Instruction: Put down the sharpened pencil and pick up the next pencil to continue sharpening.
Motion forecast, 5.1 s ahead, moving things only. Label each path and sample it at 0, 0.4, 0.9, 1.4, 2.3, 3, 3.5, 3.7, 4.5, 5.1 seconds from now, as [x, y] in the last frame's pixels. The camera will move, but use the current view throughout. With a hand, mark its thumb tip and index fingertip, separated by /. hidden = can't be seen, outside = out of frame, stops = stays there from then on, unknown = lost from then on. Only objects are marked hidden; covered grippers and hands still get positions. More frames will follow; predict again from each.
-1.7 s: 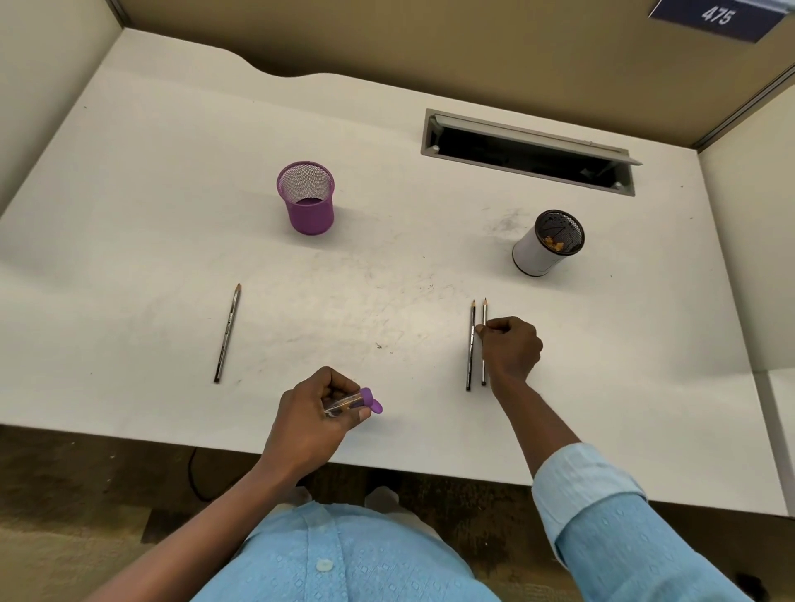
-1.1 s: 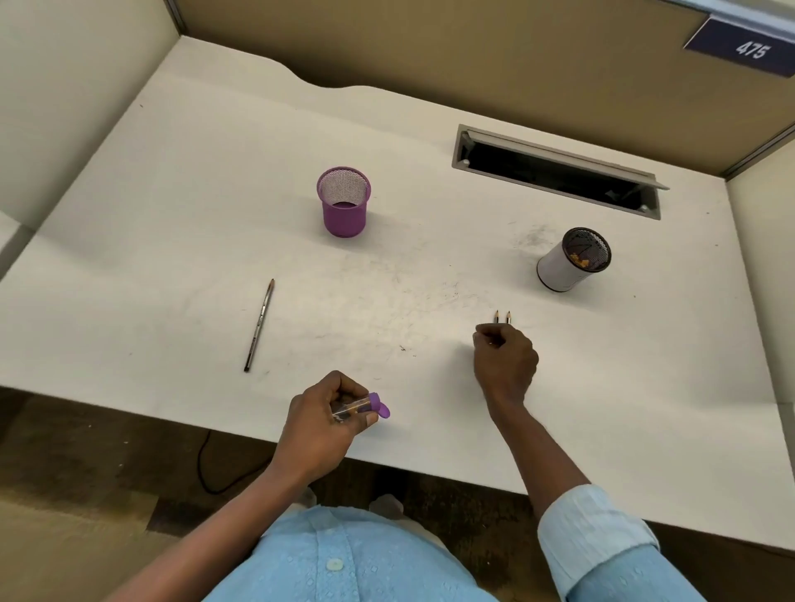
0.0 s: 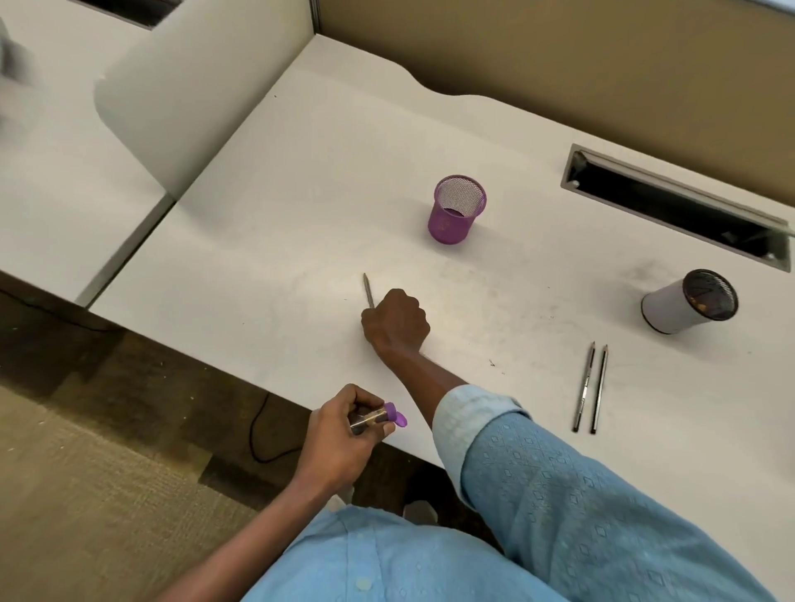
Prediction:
black and silver pencil: [373, 313] [421, 319] [525, 390] [545, 403] [545, 414] [524, 410] [524, 402] [526, 414] [524, 405] [522, 390]
clear pencil sharpener container: [369, 418] [392, 408] [429, 383] [463, 384] [477, 377] [458, 370] [458, 374] [459, 376] [454, 374] [455, 368]
purple pencil sharpener cap: [391, 412] [415, 404] [454, 380] [488, 385] [499, 388] [479, 381] [479, 381] [481, 388] [475, 383] [476, 375]
left hand: [392, 423]/[382, 405] [415, 415]/[406, 398] [451, 390]/[444, 375] [480, 398]/[478, 380] [483, 393]/[488, 376] [466, 390]/[469, 372] [470, 392]/[469, 376] [468, 397]/[471, 379] [465, 394]/[466, 376] [470, 385]/[467, 369]
right hand: [375, 314]/[382, 315] [422, 322]/[422, 323] [513, 396]/[521, 390] [543, 411]/[547, 401] [538, 409]/[539, 436] [512, 402]/[512, 430] [519, 394]/[520, 410] [518, 408]/[522, 433] [511, 399]/[520, 425] [515, 392]/[523, 395]

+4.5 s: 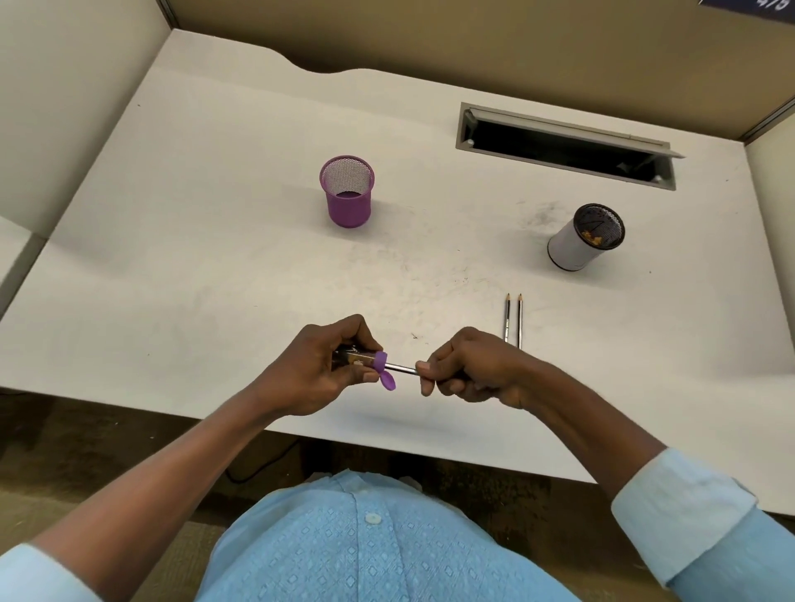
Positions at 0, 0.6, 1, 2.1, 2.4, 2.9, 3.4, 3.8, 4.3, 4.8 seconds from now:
black and silver pencil: [421, 372] [419, 358] [421, 374] [426, 384] [426, 366] [430, 377] [435, 378] [430, 374] [431, 376] [458, 387]
clear pencil sharpener container: [358, 357] [356, 351] [359, 353] [367, 362] [365, 354] [372, 355] [374, 355] [371, 350] [373, 353] [357, 341]
purple pencil sharpener cap: [380, 361] [378, 354] [383, 359] [391, 369] [387, 357] [395, 362] [398, 363] [394, 358] [395, 360] [381, 348]
left hand: [373, 374]/[369, 357] [374, 364]/[369, 350] [371, 369]/[369, 352] [380, 379]/[378, 362] [381, 368]/[375, 351] [384, 371]/[383, 351] [385, 365]/[388, 347] [380, 363]/[380, 346] [382, 366]/[383, 349] [369, 356]/[370, 335]
right hand: [417, 368]/[428, 391] [421, 361]/[429, 362] [419, 365]/[426, 388] [423, 381]/[420, 406] [421, 369]/[429, 371] [428, 371]/[440, 392] [428, 372]/[445, 390] [421, 388]/[434, 381] [424, 368]/[428, 394] [441, 370]/[439, 397]

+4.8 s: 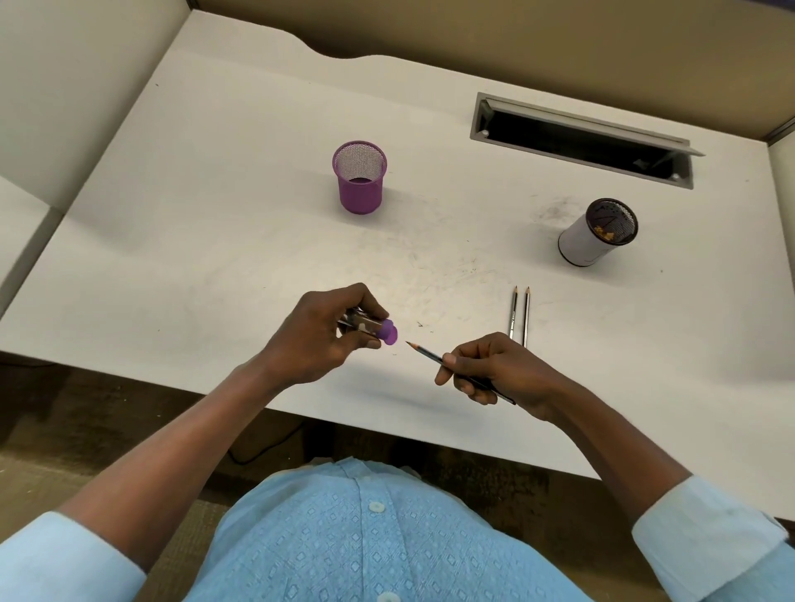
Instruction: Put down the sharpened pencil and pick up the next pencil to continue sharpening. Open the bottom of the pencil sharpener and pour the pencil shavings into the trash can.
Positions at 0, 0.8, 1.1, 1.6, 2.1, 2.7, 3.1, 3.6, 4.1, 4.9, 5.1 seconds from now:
black and silver pencil: [461, 372] [525, 347] [545, 336] stops
clear pencil sharpener container: [363, 324] [378, 343] [385, 341] [379, 357] [382, 359] [393, 342] [390, 332] [390, 332] [396, 333] [419, 324] [430, 327]
purple pencil sharpener cap: [386, 331] [401, 336] [407, 334] [403, 350] [404, 353] [417, 337] [416, 325] [413, 325] [415, 327] [423, 297] [430, 299]
left hand: [375, 339]/[376, 319] [402, 348]/[392, 335] [408, 345]/[398, 334] [404, 361]/[394, 348] [407, 364]/[396, 350] [418, 352]/[407, 330] [417, 340]/[406, 319] [416, 337]/[404, 320] [415, 339]/[405, 325] [419, 304]/[431, 300] [426, 308]/[436, 303]
right hand: [445, 357]/[442, 383] [519, 336]/[515, 336] [546, 321]/[545, 322] [545, 321]/[544, 321] [535, 322]/[540, 324] [477, 330]/[476, 329] [444, 325]/[440, 325] [426, 325]/[429, 318] [429, 332]/[425, 323] [404, 340]/[428, 316] [408, 334]/[429, 317]

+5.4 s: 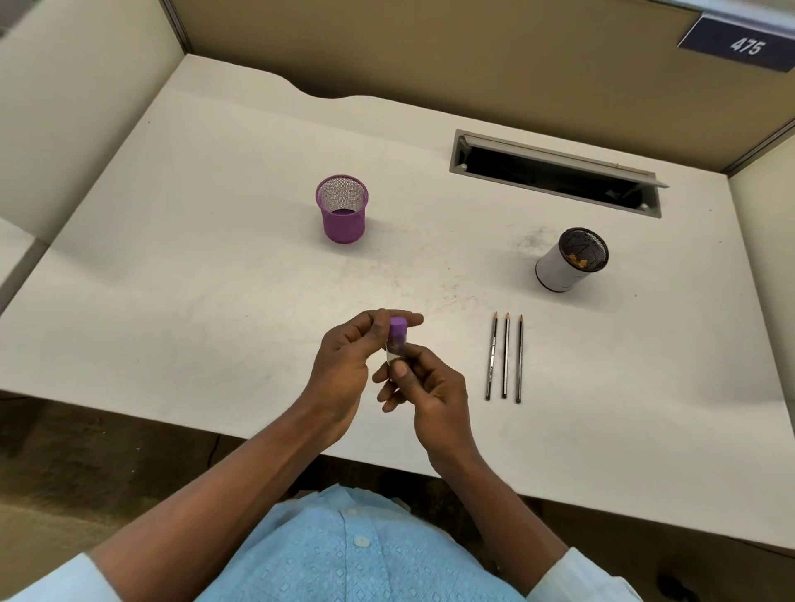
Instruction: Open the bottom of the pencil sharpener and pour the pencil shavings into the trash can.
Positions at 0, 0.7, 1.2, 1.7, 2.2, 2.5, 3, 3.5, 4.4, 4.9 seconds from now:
clear pencil sharpener container: [395, 348] [399, 343] [404, 340] [400, 338] [402, 335] [402, 338] [401, 340] [406, 332] [399, 335] [396, 338]
purple pencil sharpener cap: [397, 326] [399, 323] [391, 316] [395, 318] [387, 313] [400, 321] [389, 315] [393, 308] [395, 312] [398, 315]
left hand: [379, 311]/[409, 322] [386, 308]/[408, 321] [397, 311]/[412, 317] [388, 308]/[403, 327] [396, 313]/[402, 316] [396, 313]/[404, 319] [392, 313]/[399, 321] [402, 308]/[402, 311] [382, 302]/[399, 309] [385, 307]/[403, 309]
right hand: [398, 363]/[389, 346] [402, 348]/[388, 328] [401, 347]/[390, 343] [399, 343]/[388, 357] [401, 344]/[388, 351] [405, 344]/[393, 354] [405, 345]/[387, 353] [403, 346]/[401, 329] [391, 350]/[401, 332] [390, 358]/[399, 337]

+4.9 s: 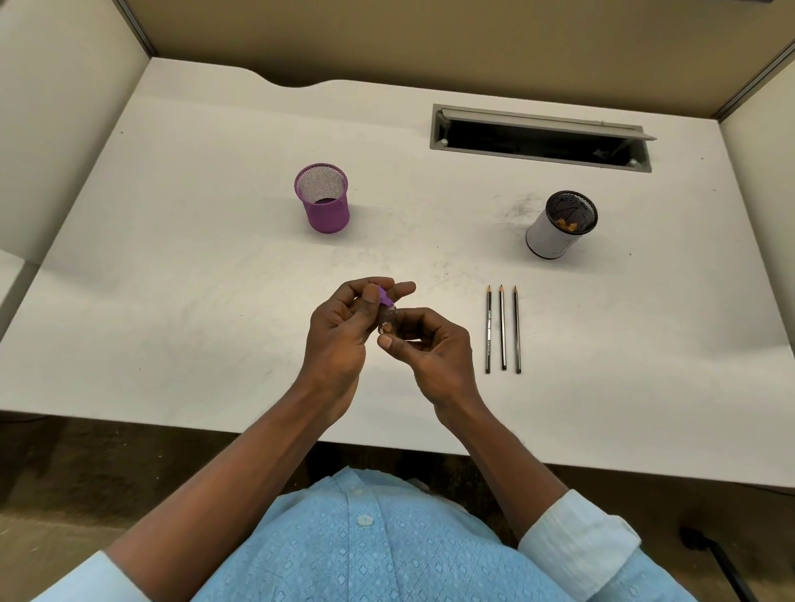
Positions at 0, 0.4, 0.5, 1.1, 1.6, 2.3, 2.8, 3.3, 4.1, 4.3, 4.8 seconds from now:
clear pencil sharpener container: [386, 320] [391, 320] [393, 319] [394, 319] [419, 306] [472, 297] [514, 279] [594, 210] [583, 207] stops
purple pencil sharpener cap: [384, 297] [387, 299] [382, 296] [381, 299] [398, 311] stops
left hand: [370, 290]/[389, 290] [371, 292]/[392, 291] [366, 289]/[390, 292] [364, 285]/[391, 302] [398, 324]/[400, 310] [406, 319]/[402, 302] [404, 320]/[396, 298] [390, 318]/[376, 291] stops
right hand: [381, 340]/[389, 319] [386, 337]/[395, 316] [388, 338]/[397, 316] [392, 339]/[400, 319] [415, 329]/[422, 309] [467, 319]/[476, 300] [504, 301]/[517, 283] [592, 224]/[604, 207] [606, 206]/[597, 184] [607, 209]/[596, 189] [599, 219]/[601, 181]

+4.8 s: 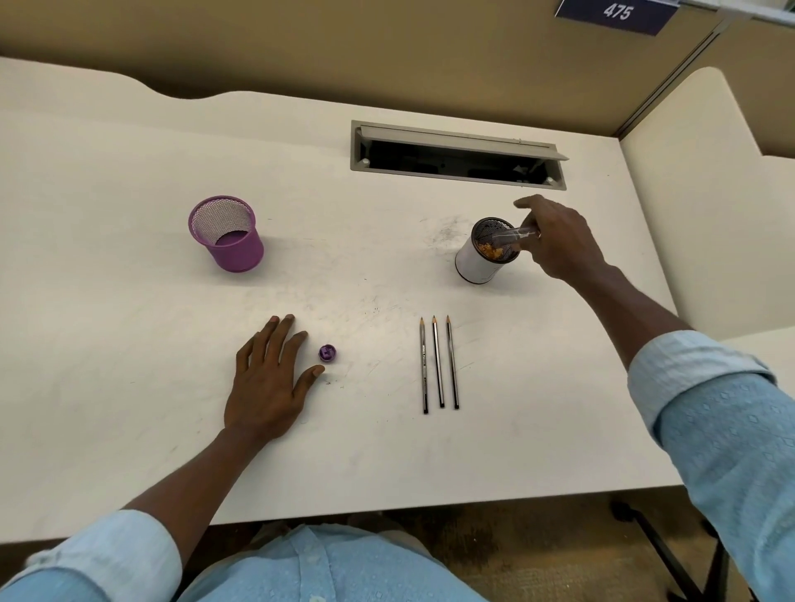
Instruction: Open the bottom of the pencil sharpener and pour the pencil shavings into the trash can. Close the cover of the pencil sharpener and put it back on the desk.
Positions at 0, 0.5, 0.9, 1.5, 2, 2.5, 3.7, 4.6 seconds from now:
clear pencil sharpener container: [512, 236] [509, 242] [414, 291] [298, 371] [256, 386] [268, 394] [280, 401] [281, 410]
purple pencil sharpener cap: [327, 354] [327, 354] [327, 354] [327, 354] [327, 354] [327, 353] [307, 385] [309, 397]
left hand: [315, 365]/[299, 336] [314, 364]/[300, 336] [318, 355]/[298, 336] [302, 372]/[299, 355] [280, 392]/[268, 376] [288, 401]/[276, 385] [309, 402]/[293, 383] [318, 414]/[299, 398]
right hand: [522, 247]/[521, 209] [507, 257]/[531, 222] [417, 309]/[424, 295] [302, 379]/[298, 370] [336, 365]/[349, 335] [326, 367]/[323, 345] [307, 391]/[308, 368] [309, 401]/[312, 386]

